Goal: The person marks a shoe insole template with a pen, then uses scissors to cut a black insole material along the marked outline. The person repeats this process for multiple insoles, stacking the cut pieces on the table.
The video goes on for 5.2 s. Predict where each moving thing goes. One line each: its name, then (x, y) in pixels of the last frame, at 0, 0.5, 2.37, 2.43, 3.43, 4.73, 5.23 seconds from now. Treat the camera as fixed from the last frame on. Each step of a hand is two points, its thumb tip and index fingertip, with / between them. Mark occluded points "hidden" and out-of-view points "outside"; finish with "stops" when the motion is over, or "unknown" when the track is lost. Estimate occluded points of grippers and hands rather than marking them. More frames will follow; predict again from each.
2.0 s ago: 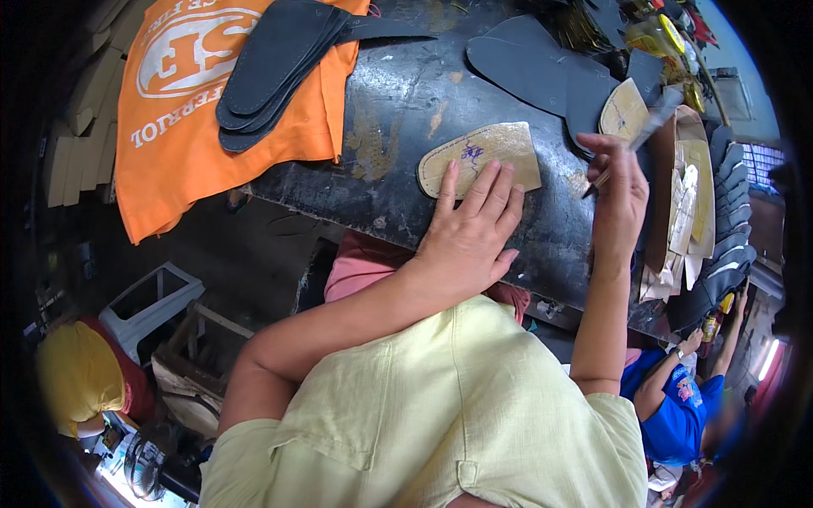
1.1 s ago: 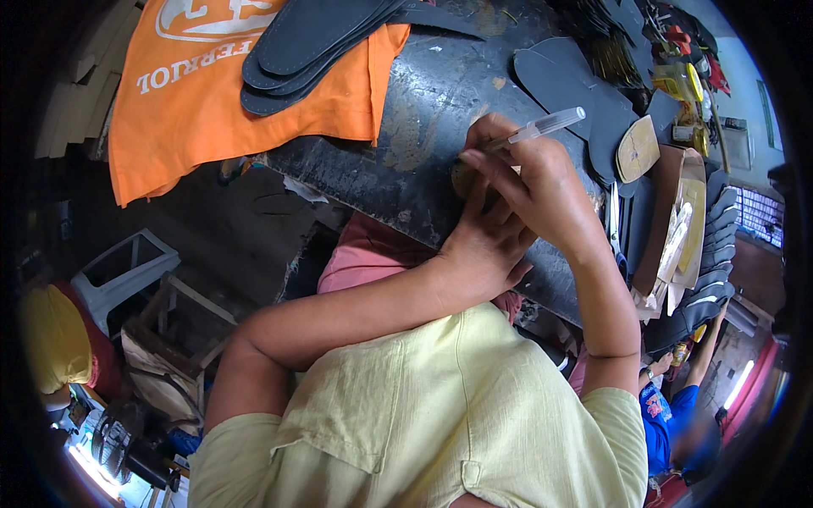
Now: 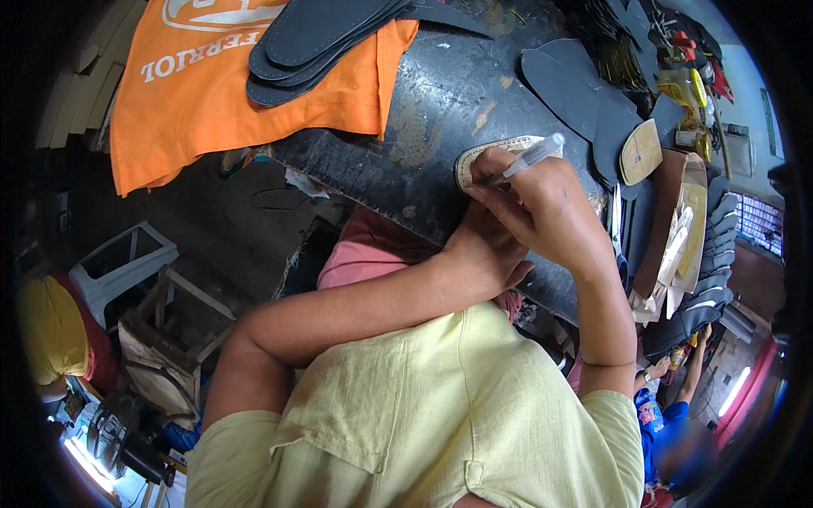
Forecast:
tan cardboard insole template with purple scribble: (498, 155) (511, 178) (528, 168) (531, 169) (504, 168) (477, 165) (469, 166)
clear ballpoint pen: (523, 161) (604, 227) (632, 229) (631, 228) (588, 149) (567, 148) (558, 130)
left hand: (523, 266)/(547, 211) (538, 164)/(552, 149) (491, 189)/(518, 184) (492, 195)/(518, 184) (490, 234)/(512, 192) (491, 256)/(504, 206) (493, 259)/(505, 207)
right hand: (486, 191)/(490, 179) (545, 224)/(547, 216) (603, 209)/(602, 203) (601, 209)/(600, 201) (543, 135)/(544, 141) (506, 148)/(513, 145) (498, 145)/(504, 145)

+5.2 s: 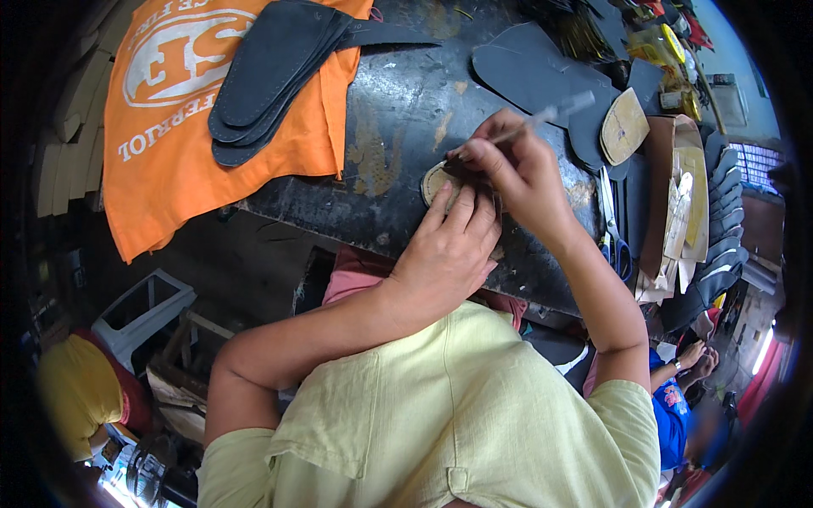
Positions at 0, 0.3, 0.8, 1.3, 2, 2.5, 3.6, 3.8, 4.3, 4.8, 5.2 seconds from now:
tan cardboard insole template with purple scribble: (445, 178) (484, 172) (486, 172) (442, 183) (487, 156) (505, 177) (500, 178) (500, 178) (499, 175) stops
clear ballpoint pen: (523, 126) (509, 157) (511, 159) (509, 147) (495, 176) (595, 172) (557, 204) (535, 213) (543, 200) (523, 194) (516, 193)
left hand: (484, 266)/(487, 214) (486, 267)/(488, 214) (483, 270)/(489, 217) (486, 273)/(489, 216) (485, 273)/(483, 222) (455, 190)/(483, 180) (453, 180)/(483, 166) (454, 180)/(484, 166) (451, 179)/(485, 161) (449, 178)/(486, 158) (447, 165)/(481, 157)
right hand: (462, 155)/(470, 153) (451, 167)/(460, 162) (449, 175)/(454, 168) (449, 179)/(454, 176) (439, 202)/(450, 186) (556, 171)/(545, 170) (503, 208)/(507, 204) (505, 201)/(505, 199) (487, 208)/(489, 201) (470, 212)/(480, 204) (467, 208)/(467, 201)

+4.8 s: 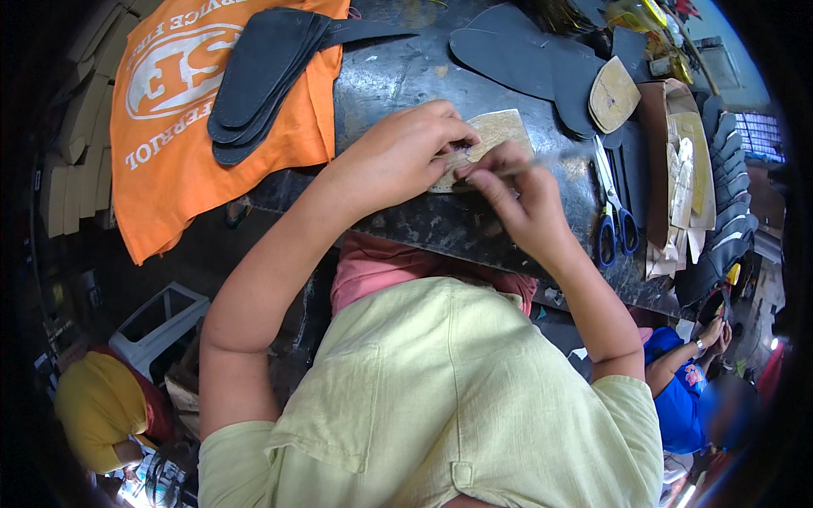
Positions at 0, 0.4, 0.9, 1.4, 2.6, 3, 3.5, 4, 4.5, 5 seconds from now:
tan cardboard insole template with purple scribble: (483, 146) (482, 144) (478, 139) (480, 139) (544, 113) (549, 127) stops
clear ballpoint pen: (514, 168) (504, 166) (509, 146) (490, 154) (630, 112) (576, 123) (577, 145) (517, 123) (530, 156) (530, 156)
blue-handled scissors: (611, 201) (611, 201) (611, 201) (611, 201) (611, 201) (611, 201) (611, 201) (611, 201) (607, 202) (632, 239)
black insole piece with dotted outline: hidden hidden hidden hidden (469, 164) (467, 159) (435, 152) (431, 172) (454, 174) (443, 183)
left hand: (440, 160)/(474, 137) (437, 148)/(470, 136) (431, 147)/(471, 138) (435, 151)/(472, 139) (434, 197)/(433, 111) (427, 196)/(425, 139) (418, 114)/(388, 53) (430, 132)/(387, 56) (442, 132)/(402, 61) (444, 147)/(449, 114)
right hand: (463, 191)/(472, 181) (460, 187)/(460, 180) (461, 172)/(464, 173) (446, 180)/(454, 168) (566, 124)/(577, 121) (569, 155)/(571, 130) (581, 179)/(585, 158) (521, 161)/(518, 133) (610, 239)/(629, 212) (611, 256)/(620, 242)

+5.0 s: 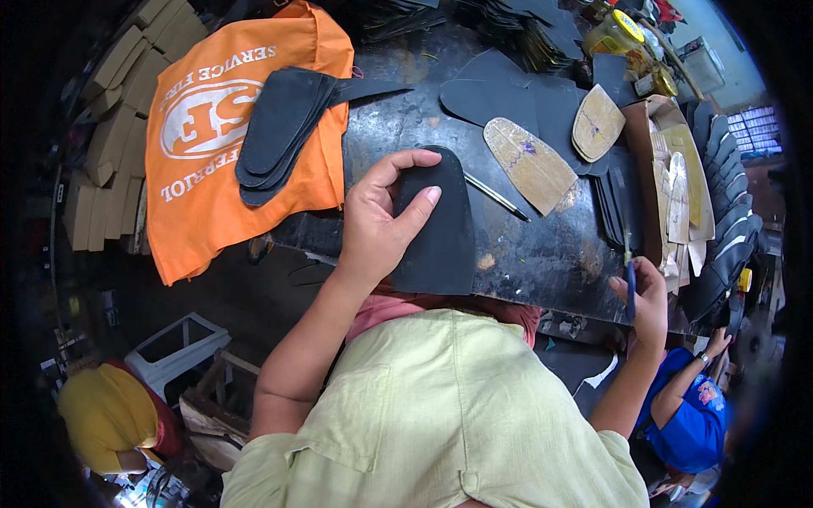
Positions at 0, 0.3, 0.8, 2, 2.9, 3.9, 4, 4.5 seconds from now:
blue-handled scissors: (628, 260) (572, 235) (499, 237) (506, 236) (512, 242) (515, 243) (516, 244) (508, 204)
black insole piece with dotted outline: (436, 222) (435, 240) (430, 244) (428, 256) (422, 265) (420, 273) (420, 273) (363, 142)
left hand: (436, 191)/(438, 161) (438, 212)/(453, 182) (437, 212)/(451, 175) (439, 222)/(457, 188) (439, 235)/(462, 204) (442, 244)/(465, 214) (441, 245)/(465, 216) (346, 126)/(389, 92)
right hand: (608, 280)/(617, 265) (531, 293)/(544, 270) (479, 285)/(486, 265) (489, 279)/(508, 263) (509, 291)/(520, 277) (512, 287)/(529, 271) (514, 287)/(531, 272) (471, 242)/(490, 241)

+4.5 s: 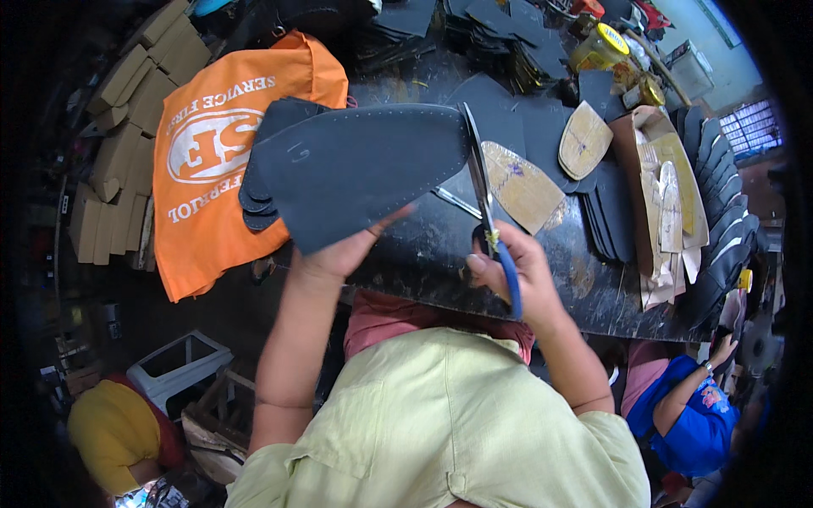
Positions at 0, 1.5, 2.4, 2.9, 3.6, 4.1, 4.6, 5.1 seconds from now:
blue-handled scissors: (489, 226) (481, 226) (495, 235) (507, 248) (514, 254) (592, 234) (602, 244) (602, 238)
black insole piece with dotted outline: (356, 171) (375, 180) (385, 174) (376, 171) (380, 171) (246, 127) (269, 149) (269, 150)
left hand: (339, 157)/(379, 123) (434, 182)/(431, 177) (439, 192)/(435, 188) (434, 202)/(428, 197) (436, 209)/(432, 204) (273, 153)/(268, 130) (267, 145)/(240, 108) (459, 114)/(466, 88)
right hand: (460, 263)/(479, 261) (451, 263)/(468, 263) (471, 276)/(484, 272) (495, 290)/(510, 283) (507, 294)/(522, 290) (582, 264)/(608, 259) (602, 279)/(620, 263) (550, 247)/(552, 223)

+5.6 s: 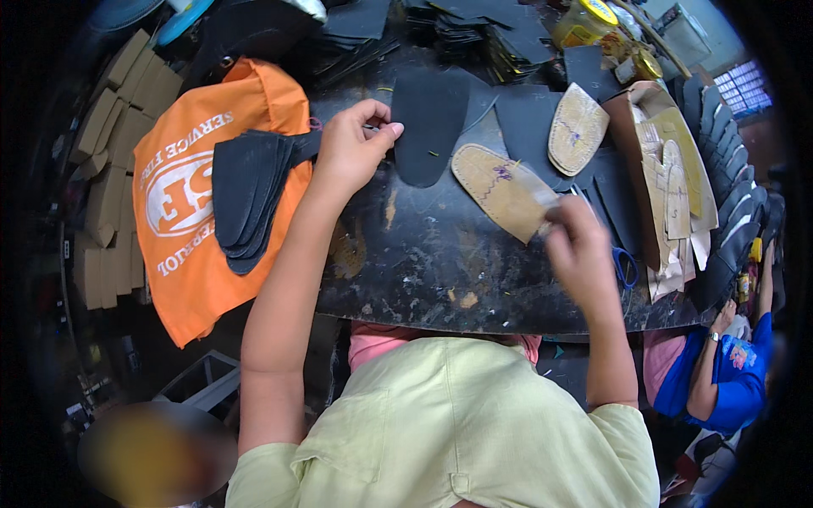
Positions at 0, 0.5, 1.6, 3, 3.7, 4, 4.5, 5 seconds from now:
tan cardboard insole template with purple scribble: (504, 190) (502, 187) (454, 245) (445, 230) (446, 231) (445, 230) (444, 230) (457, 218)
clear ballpoint pen: (546, 210) (545, 178) (475, 191) (478, 181) (489, 180) (492, 184) (485, 182) (481, 189)
plain black insole piece: (428, 123) (395, 138) hidden hidden hidden hidden hidden hidden
left hand: (403, 127)/(393, 124) (362, 142)/(365, 142) (434, 306)/(424, 261) (415, 290)/(408, 258) (410, 293)/(416, 264) (413, 292)/(417, 265) (426, 290)/(423, 264) (440, 262)/(460, 236)
right hand: (548, 226)/(553, 216) (529, 204)/(550, 187) (483, 218)/(492, 195) (484, 212)/(492, 182) (509, 203)/(485, 190) (495, 211)/(485, 192) (489, 217)/(493, 190) (493, 207)/(493, 188)

